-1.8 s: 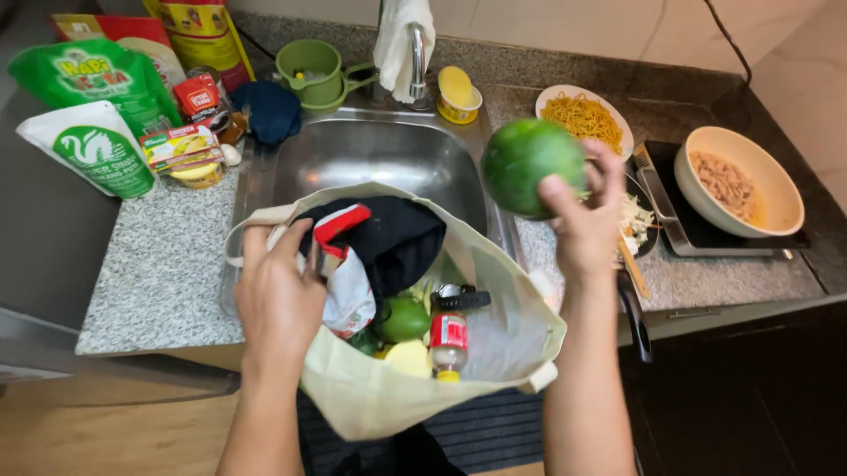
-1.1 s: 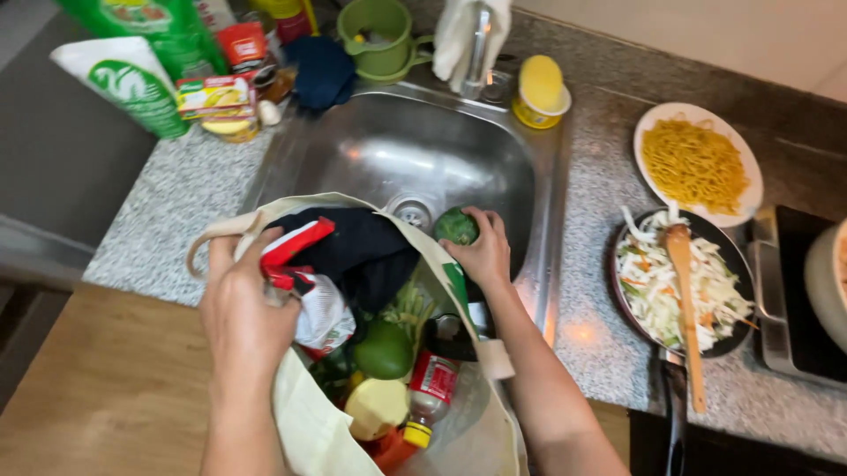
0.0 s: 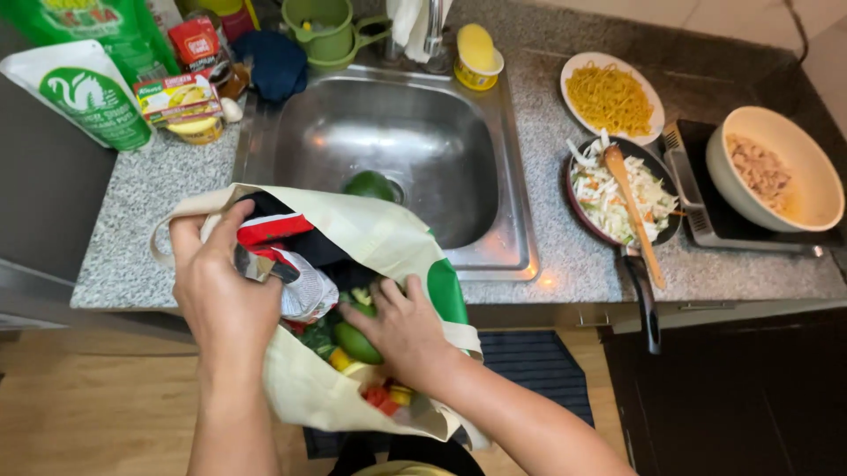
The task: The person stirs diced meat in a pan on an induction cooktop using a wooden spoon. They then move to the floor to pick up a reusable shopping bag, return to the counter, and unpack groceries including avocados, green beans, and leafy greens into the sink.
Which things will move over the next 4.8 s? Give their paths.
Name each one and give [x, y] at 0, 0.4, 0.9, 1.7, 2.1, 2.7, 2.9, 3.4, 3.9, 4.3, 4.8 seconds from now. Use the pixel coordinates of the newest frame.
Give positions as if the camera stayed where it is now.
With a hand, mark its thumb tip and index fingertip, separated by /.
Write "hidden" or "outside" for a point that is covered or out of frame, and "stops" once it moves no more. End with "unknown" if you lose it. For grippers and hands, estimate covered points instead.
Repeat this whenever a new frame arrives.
cream and green tote bag: [355, 304] [356, 293] [357, 281] [322, 286] [297, 305] [285, 334] [293, 346] [344, 424] [443, 462] outside outside
smooth green avocado: [357, 338] [378, 313] [431, 204] hidden hidden hidden hidden [412, 213] stops
black cloth cap: [311, 245] [329, 231] [294, 215] [298, 239] [280, 234] [269, 269] [277, 281] [286, 345] [478, 430] outside outside
red and white snack wrapper: [288, 267] [298, 250] [280, 253] [253, 269] [249, 276] [246, 304] [252, 319] [311, 394] [431, 466] outside outside
yellow lidded tub: [363, 376] [367, 360] [376, 333] [331, 339] [288, 363] [275, 384] [285, 402] outside hidden hidden hidden
bunch of green beans: hidden hidden [351, 288] [338, 283] [293, 320] [288, 342] [294, 357] [347, 444] hidden hidden hidden
bunch of leafy greens: [315, 337] [325, 323] [333, 310] [282, 326] [246, 346] [229, 376] [238, 391] outside hidden hidden hidden
left hand: [273, 256]/[254, 198] [280, 230]/[260, 191] [255, 265]/[226, 210] [245, 258]/[230, 208] [211, 276]/[215, 219] [204, 316]/[211, 247] [201, 326]/[214, 260] [261, 378]/[269, 325] [392, 467]/[400, 420] outside outside/[343, 465]
right hand: [380, 352]/[349, 306] [392, 334]/[376, 281] [436, 219]/[442, 189] [387, 279]/[357, 255] [327, 294]/[315, 287] [354, 298]/[342, 280] [354, 306]/[339, 286] [385, 374]/[364, 358] [465, 436]/[460, 427] outside outside/[394, 469]

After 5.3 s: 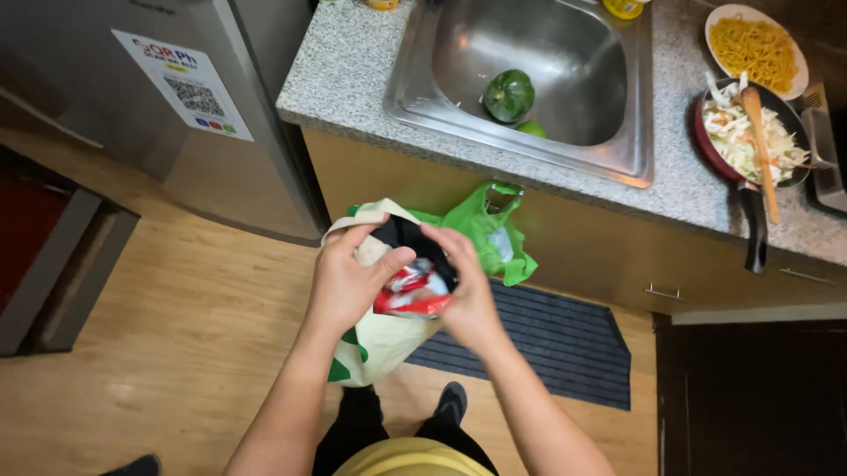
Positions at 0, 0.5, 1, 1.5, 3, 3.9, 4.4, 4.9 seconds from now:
cream and green tote bag: [377, 317] [354, 296] [392, 291] [427, 302] [18, 421] outside [32, 336] [1, 331]
black cloth cap: [413, 245] [428, 233] [508, 247] [525, 263] outside outside outside outside
red and white snack wrapper: [414, 288] [463, 289] [535, 308] [560, 320] [137, 336] outside outside outside
left hand: [414, 254]/[388, 215] [374, 249]/[369, 217] [406, 275]/[412, 229] [433, 291]/[445, 257] [82, 380]/[56, 359] outside [9, 342]/outside outside
right hand: [406, 296]/[422, 226] [476, 287]/[507, 245] [547, 308]/[601, 273] [579, 311]/[622, 268] [110, 356]/[99, 337] outside outside outside

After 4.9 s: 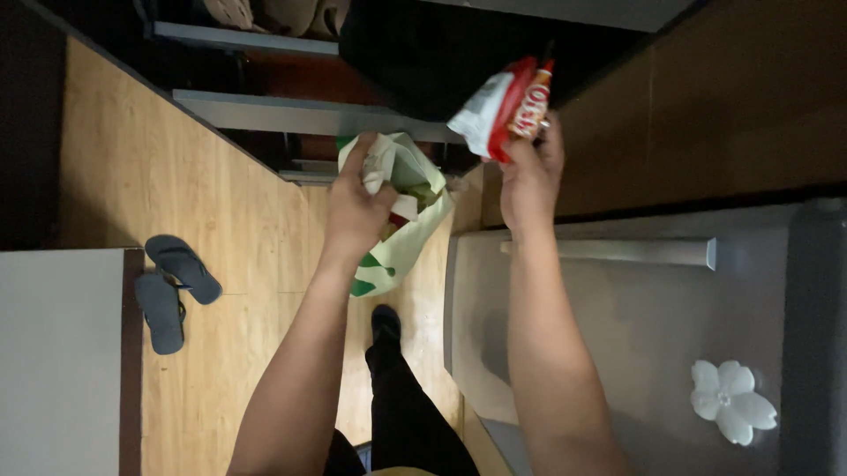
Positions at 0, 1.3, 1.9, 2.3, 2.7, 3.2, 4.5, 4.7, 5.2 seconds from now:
cream and green tote bag: [400, 216] outside outside outside outside outside outside outside outside
red and white snack wrapper: [506, 108] outside outside outside outside outside stops
left hand: [390, 185]/[373, 128] [445, 468]/[479, 445] outside outside outside outside outside outside outside
right hand: [503, 138]/[525, 110] outside outside outside outside outside outside outside outside

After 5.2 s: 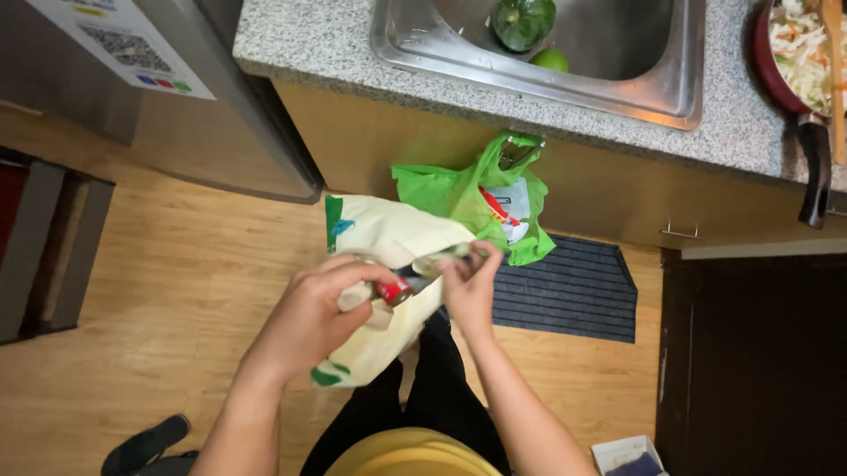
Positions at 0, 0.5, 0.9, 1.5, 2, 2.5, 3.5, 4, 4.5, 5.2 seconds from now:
cream and green tote bag: [390, 284] [351, 314] [373, 300] [472, 310] [491, 290] [482, 323] [428, 327] [453, 293] [460, 329] [429, 282]
yellow lidded tub: [349, 301] [321, 319] [365, 300] [441, 335] [479, 295] [464, 303] [431, 320] [423, 298] hidden hidden
bunch of green beans: [365, 261] [347, 280] [400, 290] [492, 308] hidden hidden hidden [463, 267] hidden hidden
bunch of leafy greens: hidden hidden [333, 276] [440, 309] [515, 294] hidden hidden [460, 291] [514, 322] [438, 292]
left hand: [364, 310]/[396, 283] [289, 292]/[323, 258] [298, 237]/[309, 224] [336, 250]/[344, 223] [395, 269]/[396, 265] [432, 308]/[442, 296] [414, 263]/[415, 270] [398, 273]/[394, 233] [379, 290]/[398, 289] [426, 277]/[377, 237]
right hand: [441, 265]/[476, 243] [420, 251]/[411, 237] [422, 307]/[424, 317] [627, 261]/[572, 237] [646, 291]/[590, 249] [536, 303]/[552, 311] [437, 282]/[447, 269] [498, 241]/[491, 260] [546, 289]/[557, 304] [482, 271]/[469, 277]

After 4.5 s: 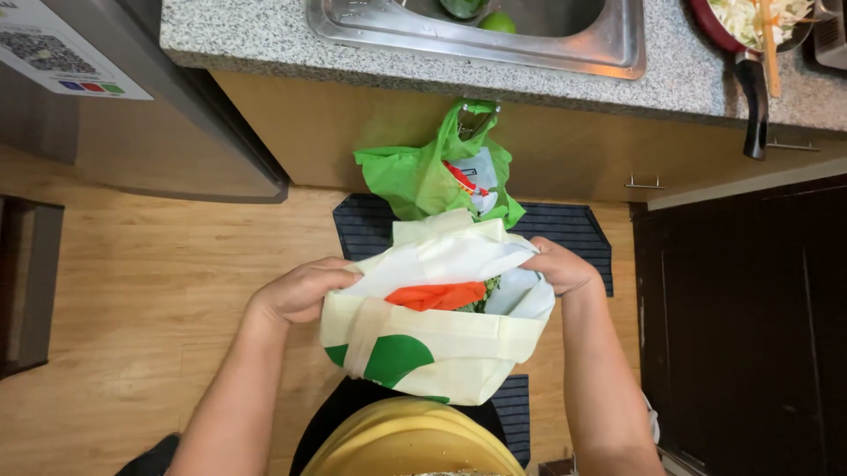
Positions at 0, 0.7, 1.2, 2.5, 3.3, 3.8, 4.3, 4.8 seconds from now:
cream and green tote bag: [434, 307] [401, 266] [437, 271] outside outside stops
yellow lidded tub: hidden hidden [428, 279] outside outside outside outside outside
bunch of green beans: hidden hidden [446, 249] [301, 13] [329, 9] stops
bunch of leafy greens: [484, 294] [410, 274] [461, 259] outside outside stops
left hand: [351, 279]/[370, 276] [397, 261]/[346, 228] [378, 271]/[394, 273] outside outside outside outside outside
right hand: [514, 259]/[526, 273] [451, 250]/[440, 257] [523, 236]/[500, 251] outside outside outside outside outside

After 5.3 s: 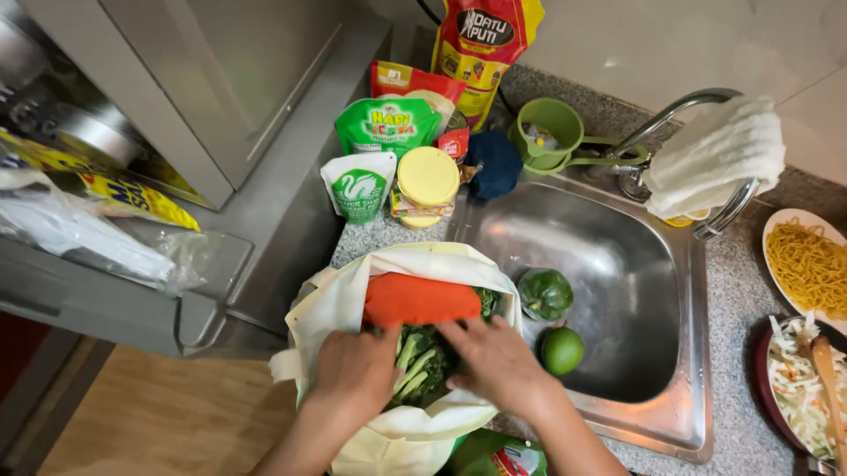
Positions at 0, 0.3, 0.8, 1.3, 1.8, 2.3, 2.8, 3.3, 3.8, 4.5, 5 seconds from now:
cream and green tote bag: [404, 350] [404, 350] [411, 333] [408, 343] [392, 341] [413, 360] [414, 384] [425, 378] [461, 361] [486, 351] [491, 358]
bunch of green beans: [414, 366] [414, 366] [414, 366] [414, 366] [394, 380] [394, 372] [406, 374] [484, 284] [645, 317] [599, 300] [599, 300]
bunch of leafy greens: [434, 364] [434, 364] [434, 364] [434, 364] [434, 364] [434, 364] [434, 364] [434, 364] [434, 364] [434, 364] [489, 376]
left hand: [393, 368]/[387, 335] [415, 297]/[400, 261] [396, 361]/[401, 358] [423, 439]/[384, 419] [380, 453]/[401, 425] [385, 440]/[387, 435] [376, 442]/[392, 427] [399, 430]/[402, 416] [474, 431]/[502, 391] [500, 410]/[525, 395] [479, 474]/[498, 438]
right hand: [458, 387]/[438, 318] [481, 338]/[448, 276] [453, 334]/[413, 314] [429, 359]/[379, 346] [410, 355]/[394, 345] [425, 395]/[420, 362] [424, 386]/[421, 377] [470, 319]/[456, 297] [663, 299]/[666, 286] [610, 300]/[623, 299] [511, 407]/[480, 364]

